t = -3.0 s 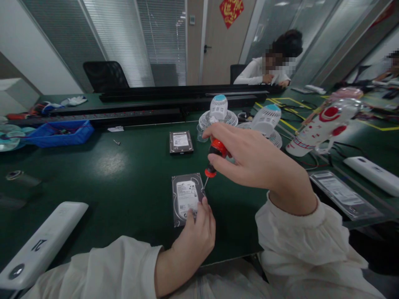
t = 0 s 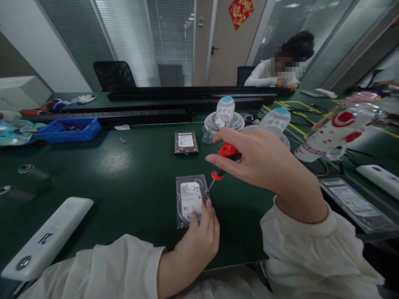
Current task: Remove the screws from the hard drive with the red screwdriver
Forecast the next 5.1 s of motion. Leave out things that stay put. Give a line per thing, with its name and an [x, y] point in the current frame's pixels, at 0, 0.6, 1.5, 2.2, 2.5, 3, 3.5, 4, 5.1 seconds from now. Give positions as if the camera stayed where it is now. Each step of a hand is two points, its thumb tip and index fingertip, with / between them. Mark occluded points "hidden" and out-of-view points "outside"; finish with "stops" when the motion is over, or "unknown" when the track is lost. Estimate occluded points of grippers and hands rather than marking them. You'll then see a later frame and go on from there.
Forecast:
right hand: [209, 156]/[217, 145] [219, 159]/[211, 146] [220, 154]/[211, 145] [209, 153]/[213, 143] [208, 157]/[213, 146] [211, 152]/[211, 145] [213, 153]/[208, 145] [208, 160]/[204, 150] [202, 155]/[212, 146]

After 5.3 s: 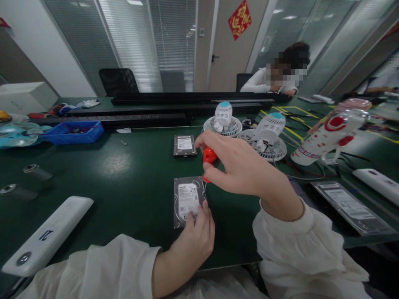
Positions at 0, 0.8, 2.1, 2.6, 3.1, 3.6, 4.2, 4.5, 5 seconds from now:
right hand: [205, 162]/[196, 151] [204, 159]/[204, 151] [204, 162]/[207, 154] [212, 162]/[208, 153] [208, 161]/[205, 149] [201, 160]/[210, 150] [211, 161]/[206, 153] [199, 162]/[208, 150] [204, 160]/[209, 148]

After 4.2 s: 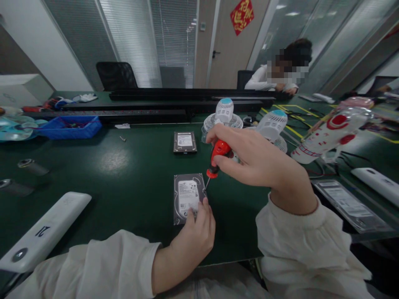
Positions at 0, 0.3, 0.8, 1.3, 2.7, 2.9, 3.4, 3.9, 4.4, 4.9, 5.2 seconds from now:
right hand: [213, 157]/[209, 148] [202, 157]/[210, 146] [207, 155]/[211, 144] [207, 157]/[208, 144] [215, 158]/[208, 146] [205, 155]/[213, 146] [207, 154]/[211, 142] [214, 161]/[207, 145] [205, 159]/[209, 148] [200, 160]/[207, 144] [211, 162]/[203, 145]

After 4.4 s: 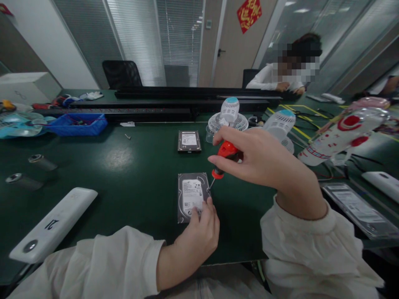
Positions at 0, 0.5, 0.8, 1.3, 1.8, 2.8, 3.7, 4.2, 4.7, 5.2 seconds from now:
right hand: [211, 158]/[216, 148] [207, 160]/[213, 144] [218, 161]/[210, 144] [211, 156]/[211, 144] [216, 151]/[215, 147] [208, 146]/[213, 140] [201, 150]/[209, 140] [202, 153]/[211, 145] [214, 150]/[229, 155] [211, 147]/[212, 140]

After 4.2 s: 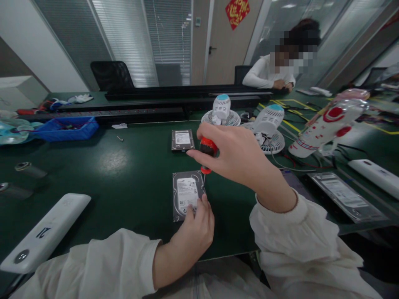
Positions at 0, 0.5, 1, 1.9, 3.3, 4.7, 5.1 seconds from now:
red and black screwdriver: [206, 161] [214, 162] [207, 161] [226, 147] [225, 199] stops
small metal screw: hidden hidden hidden hidden hidden [225, 167] [219, 177]
left hand: [207, 219]/[210, 203] [208, 219]/[210, 203] [208, 219]/[210, 203] [207, 219]/[210, 203] [187, 221]/[197, 211] [180, 205]/[193, 199] [181, 204]/[193, 200]
right hand: [191, 151]/[200, 142] [203, 147]/[219, 151] [199, 144]/[201, 137] [218, 128]/[225, 127] [236, 175]/[235, 176] [226, 166]/[226, 168] [210, 192]/[213, 194]

